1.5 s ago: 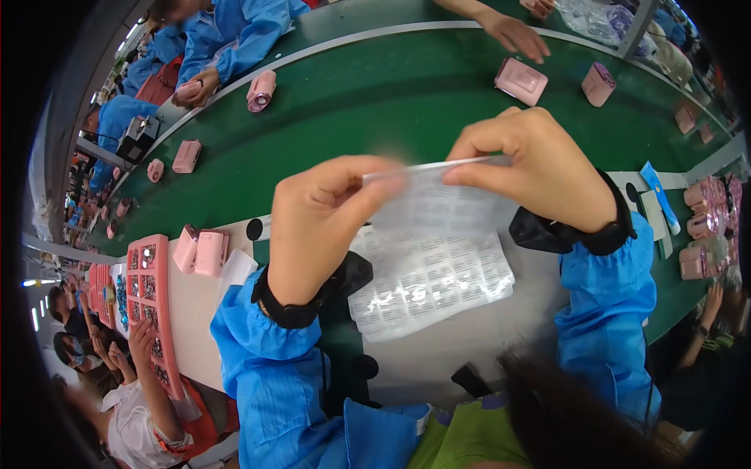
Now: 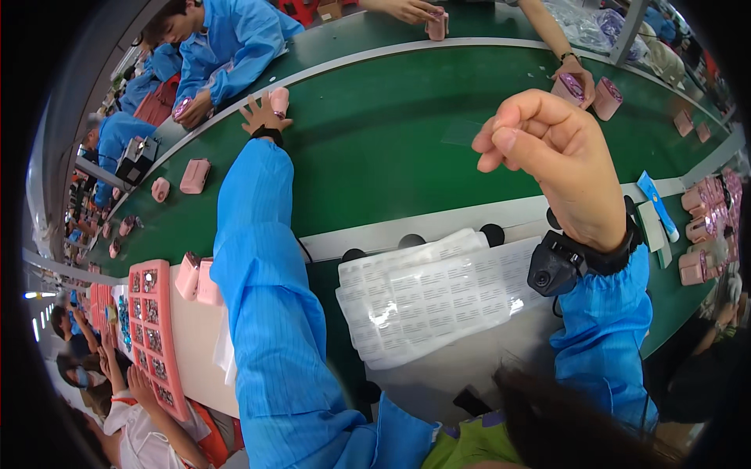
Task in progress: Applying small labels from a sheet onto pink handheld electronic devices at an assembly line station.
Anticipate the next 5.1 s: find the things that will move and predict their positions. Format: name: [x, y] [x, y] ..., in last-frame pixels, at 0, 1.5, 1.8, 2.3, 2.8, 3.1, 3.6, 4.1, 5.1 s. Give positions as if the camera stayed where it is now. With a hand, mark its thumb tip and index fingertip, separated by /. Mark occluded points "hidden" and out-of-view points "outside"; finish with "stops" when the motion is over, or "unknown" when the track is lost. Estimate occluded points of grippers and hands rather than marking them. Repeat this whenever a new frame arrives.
label sheet: [458, 293] [458, 293] [458, 293] [458, 293] [458, 293] [452, 297] [367, 214] [385, 255] [366, 262]
pink handheld device: [278, 102] [387, 219] [388, 219] [374, 226] [466, 85] [493, 90] [509, 99] [509, 99] hidden
small clear label: [462, 132] [434, 233] [432, 235] [426, 241] hidden hidden hidden hidden hidden
left hand: [285, 118]/[261, 92] [427, 254]/[329, 150] [423, 252]/[328, 155] [415, 265]/[314, 165] [409, 252]/[379, 171] [423, 294]/[416, 260] [302, 222]/[288, 201] [367, 236]/[359, 224] [344, 234]/[337, 229]
right hand: [504, 132]/[497, 126] [474, 235]/[490, 225] [472, 234]/[490, 228] [462, 234]/[482, 220] [468, 87]/[470, 59] [489, 76]/[507, 59] [439, 190]/[427, 160] [411, 225]/[416, 215] [434, 196]/[432, 184]

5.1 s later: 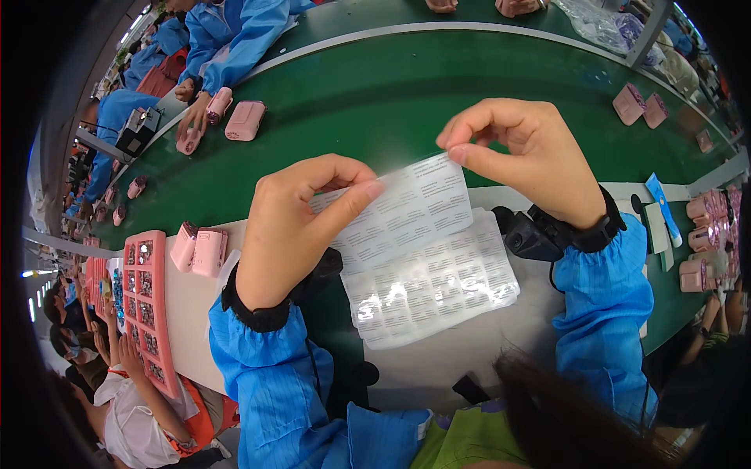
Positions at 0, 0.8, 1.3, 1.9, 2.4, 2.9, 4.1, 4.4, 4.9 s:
label sheet: [393, 213] [411, 299] [411, 299] [411, 299] [411, 299] [411, 299] [411, 299] [411, 299] [398, 247]
pink handheld device: [244, 120] [253, 119] [447, 171] [439, 134] [453, 202] [398, 161] [405, 171] [459, 79] [501, 72]
small clear label: [432, 165] [476, 116] hidden hidden hidden [449, 180] [447, 189] hidden hidden
left hand: [371, 187]/[362, 184] [256, 110]/[230, 117] [391, 130]/[452, 177] [424, 165]/[418, 119] [409, 193]/[429, 162] [370, 177]/[352, 109] [416, 194]/[362, 116] [411, 232]/[386, 158] [393, 253]/[380, 229]
right hand: [459, 158]/[457, 148] [517, 112]/[502, 110] [476, 177]/[517, 4] [469, 106]/[508, 28] [481, 90]/[476, 19] [487, 178]/[483, 154] [471, 152]/[482, 69] [469, 88]/[467, 48] [454, 148]/[434, 101]

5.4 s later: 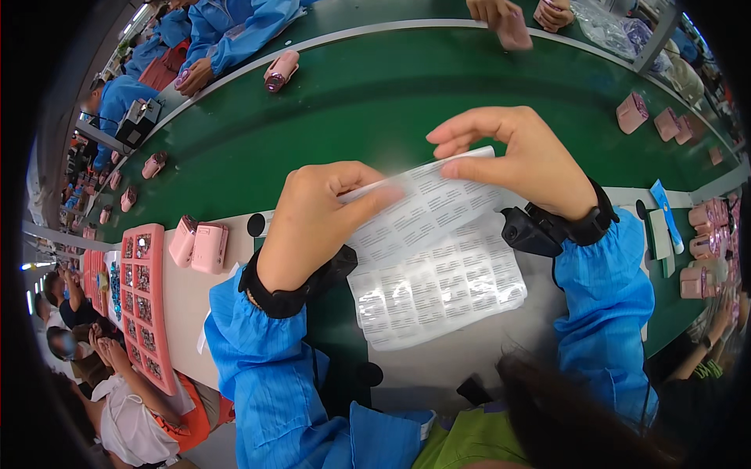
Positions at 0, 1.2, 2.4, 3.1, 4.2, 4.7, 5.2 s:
label sheet: [417, 209] [422, 284] [422, 284] [422, 284] [456, 336] [439, 196] [399, 189]
pink handheld device: [280, 70] [296, 58] [442, 108] [436, 111] [507, 70] [520, 71] [520, 71]
small clear label: hidden [497, 86] [464, 128] [462, 134] hidden hidden hidden
left hand: [396, 197]/[384, 193] [298, 55]/[288, 52] [460, 145]/[395, 67] [446, 138]/[391, 69] [457, 330]/[449, 290] [411, 199]/[404, 163] [370, 171]/[364, 157]
right hand: [450, 171]/[446, 161] [533, 94]/[523, 90] [499, 129]/[491, 120] [492, 135]/[491, 129] [509, 52]/[533, 49] [469, 187]/[447, 139] [439, 169]/[449, 148]

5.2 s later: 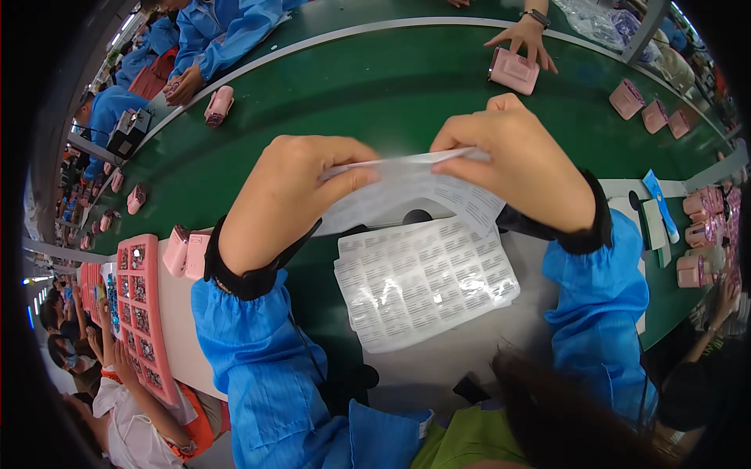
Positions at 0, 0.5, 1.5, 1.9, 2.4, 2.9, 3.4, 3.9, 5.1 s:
label sheet: [408, 191] [403, 189] [402, 188] [421, 279] [419, 287] stops
pink handheld device: [219, 106] [219, 106] [219, 106] [219, 106] [237, 97] [380, 92] [425, 166] [421, 185] [421, 162]
small clear label: hidden hidden hidden hidden [543, 56] [511, 105] [457, 182] [448, 183] [452, 175]
left hand: [372, 174]/[366, 160] [359, 168]/[352, 164] [368, 162]/[373, 166] [401, 245]/[391, 223] [244, 110]/[226, 89] [299, 70]/[342, 66] [357, 141]/[362, 100] [440, 206]/[362, 99] [428, 194]/[367, 107]
right hand: [441, 170]/[451, 149] [445, 165]/[443, 155] [448, 130]/[442, 125] [631, 86]/[612, 72] [586, 56]/[565, 46] [533, 131]/[528, 121] [491, 177]/[496, 165] [485, 182]/[493, 169] [525, 117]/[541, 80]

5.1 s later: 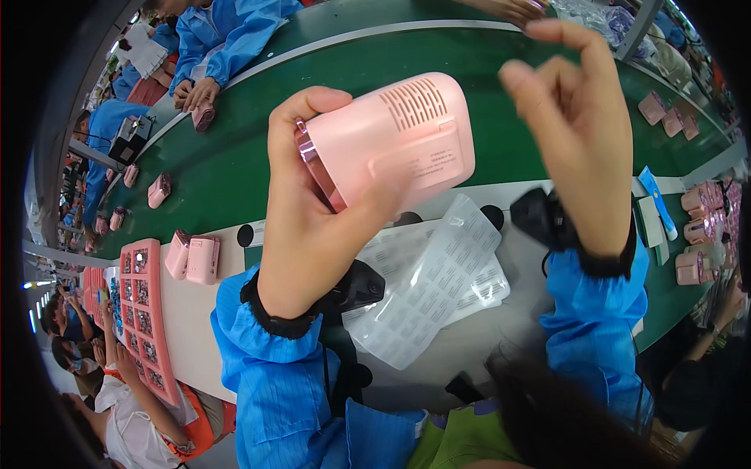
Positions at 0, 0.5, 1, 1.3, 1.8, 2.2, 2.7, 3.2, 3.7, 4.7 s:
label sheet: [428, 281] [435, 284] [394, 208] [362, 179] [364, 188] [364, 206] [335, 182] [397, 281] [393, 288] [393, 288]
pink handheld device: [390, 143] [476, 73] [490, 73] [490, 73] hidden hidden hidden hidden hidden hidden
pink handheld device: [203, 115] [203, 115] [203, 115] [203, 115] [203, 115] [203, 115] [203, 115] [203, 115] [222, 99] [270, 57]
small clear label: hidden hidden hidden hidden hidden hidden hidden [561, 59] [532, 59] [430, 63]
left hand: [409, 181]/[350, 104] [438, 307]/[418, 238] [366, 223]/[364, 186] [335, 192]/[321, 164] [323, 183]/[318, 181] [342, 205]/[333, 196] [325, 179]/[325, 179] [358, 252]/[350, 221] [249, 107]/[232, 85] [244, 68]/[269, 56]
right hand: [500, 104]/[514, 67] [472, 61]/[481, 61] [431, 187]/[398, 147] [435, 161]/[427, 147] [427, 158]/[440, 150] [419, 174]/[418, 156] [391, 135]/[376, 117] [585, 68]/[570, 61] [577, 60]/[557, 52] [467, 72]/[445, 57]

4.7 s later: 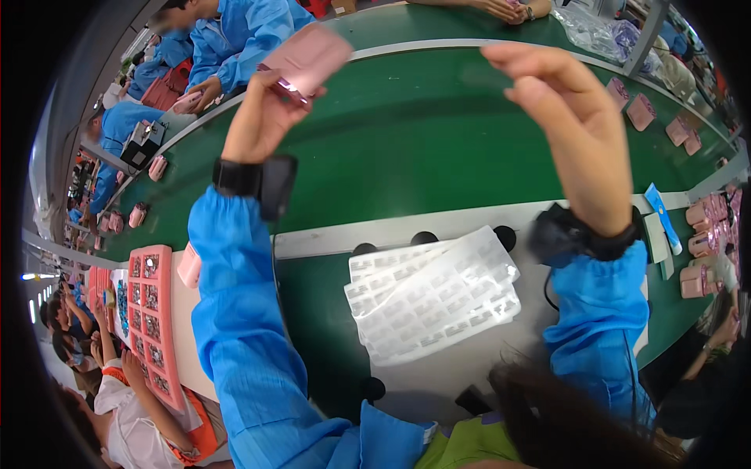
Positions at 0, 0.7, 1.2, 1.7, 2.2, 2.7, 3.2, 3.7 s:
pink handheld device: [305, 62] [421, 154] [403, 152] [404, 150] [397, 152] [398, 149] [415, 149] [510, 92]
small clear label: [482, 76] [473, 194] [445, 180] [441, 178] [440, 183] [441, 172] [443, 163] hidden
left hand: [278, 71]/[302, 62] [388, 153]/[358, 94] [436, 198]/[336, 98] [432, 187]/[334, 101] [429, 205]/[325, 106] [416, 191]/[338, 106] [388, 140]/[366, 101] [369, 178]/[359, 136]
right hand: [517, 88]/[495, 72] [517, 173]/[504, 157] [488, 177]/[491, 163] [486, 180]/[489, 165] [480, 185]/[484, 172] [510, 142]/[524, 89] [447, 136]/[425, 91] [515, 68]/[536, 53]

